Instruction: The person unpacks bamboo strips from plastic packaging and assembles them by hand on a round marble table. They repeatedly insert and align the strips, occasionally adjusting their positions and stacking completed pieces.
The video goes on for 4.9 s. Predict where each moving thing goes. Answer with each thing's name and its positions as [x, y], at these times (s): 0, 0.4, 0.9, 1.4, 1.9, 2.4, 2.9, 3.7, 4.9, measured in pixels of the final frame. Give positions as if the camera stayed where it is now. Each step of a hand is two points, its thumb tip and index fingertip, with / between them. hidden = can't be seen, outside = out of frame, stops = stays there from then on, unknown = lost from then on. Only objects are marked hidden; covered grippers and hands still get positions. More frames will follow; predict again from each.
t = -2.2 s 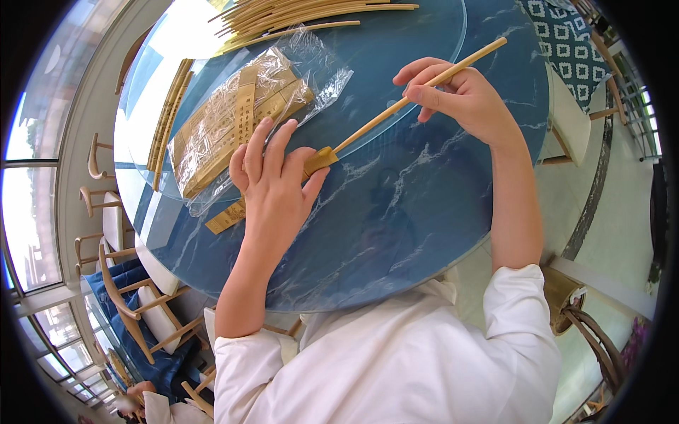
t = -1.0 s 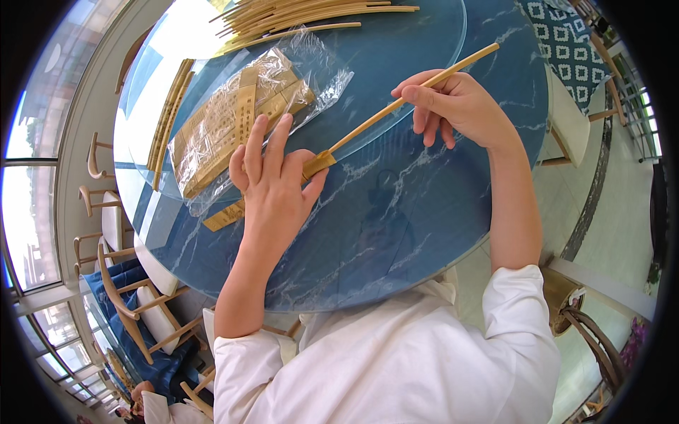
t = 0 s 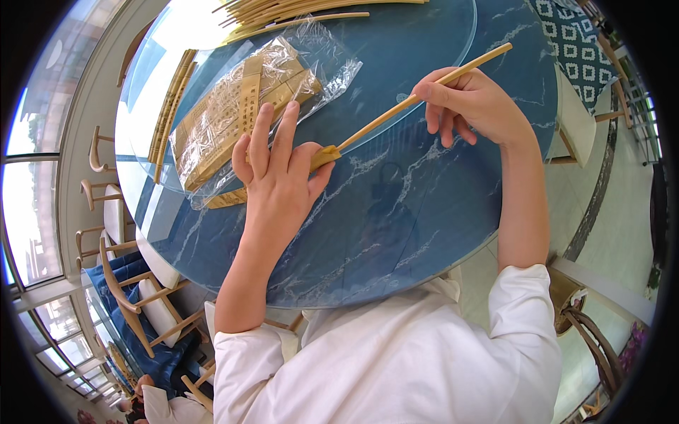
printed brown paper chopstick sleeve: [316, 161] [310, 160] [294, 153] [285, 154] [287, 134] [298, 105] [312, 108] [314, 123] [233, 154]
bamboo chopstick: [422, 93] [410, 101] [372, 109] [336, 120] [337, 106] [339, 92] [352, 97] hidden hidden
bamboo chopstick: [296, 22] [296, 22] [296, 22] [296, 22] [296, 22] [296, 22] [296, 22] [296, 22] [404, 55]
left hand: [325, 164]/[312, 155] [319, 164]/[304, 157] [310, 156]/[293, 154] [295, 150]/[286, 143] [301, 121]/[298, 120] [314, 94]/[310, 92] [332, 96]/[325, 97] [326, 116]/[319, 117] [315, 149]/[311, 130]
right hand: [418, 88]/[414, 104] [406, 94]/[399, 110] [419, 73]/[408, 80] [431, 61]/[417, 62] [436, 46]/[429, 48] [421, 71]/[397, 61] [395, 110]/[366, 92] [395, 24]/[385, 14] [521, 23]/[502, 17]

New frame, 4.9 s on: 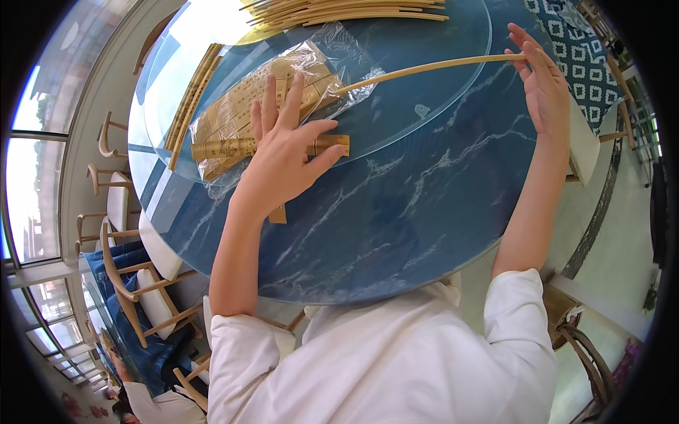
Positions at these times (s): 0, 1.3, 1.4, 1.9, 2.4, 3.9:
printed brown paper chopstick sleeve: [255, 147] [295, 151] [294, 151] [292, 154] stops
bamboo chopstick: [424, 68] [427, 114] [426, 120] [411, 128] [395, 136] [364, 125]
left hand: [334, 149]/[331, 131] [314, 164]/[307, 145] [316, 163]/[307, 147] [317, 161]/[305, 145] [316, 162]/[304, 148] [307, 156]/[294, 143]
right hand: [532, 45]/[516, 38] [510, 82]/[507, 94] [509, 91]/[506, 108] [496, 113]/[489, 120] [480, 134]/[477, 140] [465, 109]/[468, 108]

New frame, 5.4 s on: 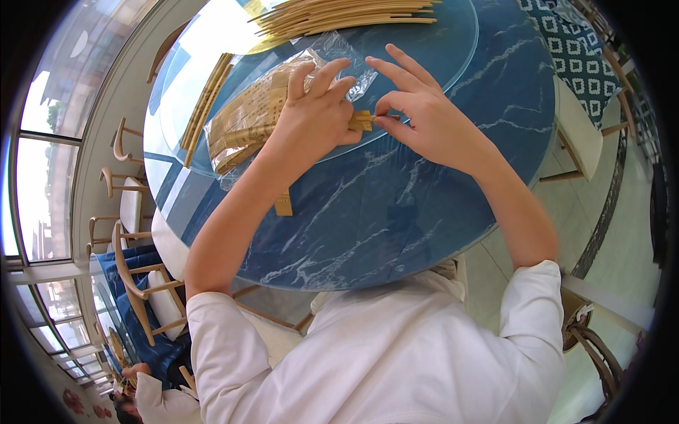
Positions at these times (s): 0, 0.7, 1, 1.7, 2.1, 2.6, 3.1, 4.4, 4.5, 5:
printed brown paper chopstick sleeve: [354, 121] [292, 133] [292, 133] [296, 136] [304, 134] [284, 135] [283, 136] [326, 121] [330, 122] [326, 131]
bamboo chopstick: [366, 119] [370, 139] [370, 139] [377, 132] hidden hidden hidden hidden hidden hidden
left hand: [350, 131]/[336, 115] [316, 176]/[299, 104] [323, 182]/[289, 119] [276, 128]/[225, 113] [299, 137]/[244, 108] [360, 166]/[325, 106] [369, 170]/[328, 110] [324, 140]/[314, 143] [326, 143]/[316, 147] [332, 139]/[321, 141]
right hand: [381, 122]/[388, 118] [395, 153]/[418, 125] [381, 177]/[397, 133] [379, 168]/[394, 124] [374, 167]/[385, 119] [343, 182]/[339, 120] [359, 169]/[356, 115] [390, 93]/[396, 96] [392, 93]/[398, 97] [353, 131]/[338, 114]

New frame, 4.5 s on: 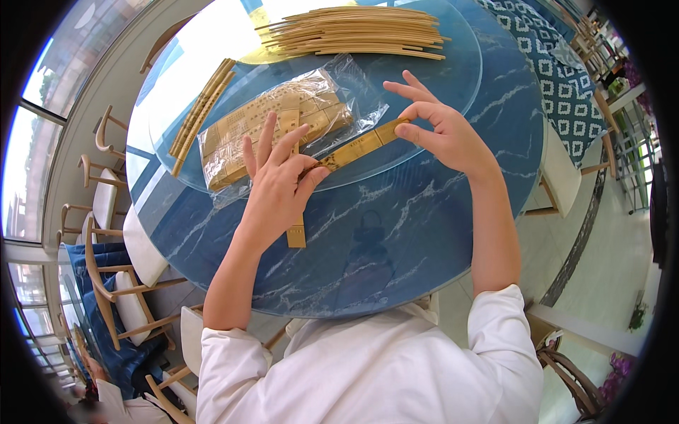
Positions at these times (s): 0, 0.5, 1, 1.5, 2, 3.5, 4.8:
printed brown paper chopstick sleeve: [339, 156] [331, 162] [303, 177] [193, 132] [196, 126] [192, 136] [192, 136]
left hand: [324, 171]/[312, 173] [330, 168]/[317, 168] [290, 193]/[281, 175] [197, 148]/[192, 140] [194, 142]/[192, 131] [280, 141]/[236, 95] [302, 146]/[264, 86]
right hand: [397, 131]/[401, 135] [352, 162]/[340, 144] [335, 166]/[330, 159] [235, 101]/[228, 101] [227, 98]/[225, 97] [269, 120]/[273, 46] [373, 67]/[365, 57]

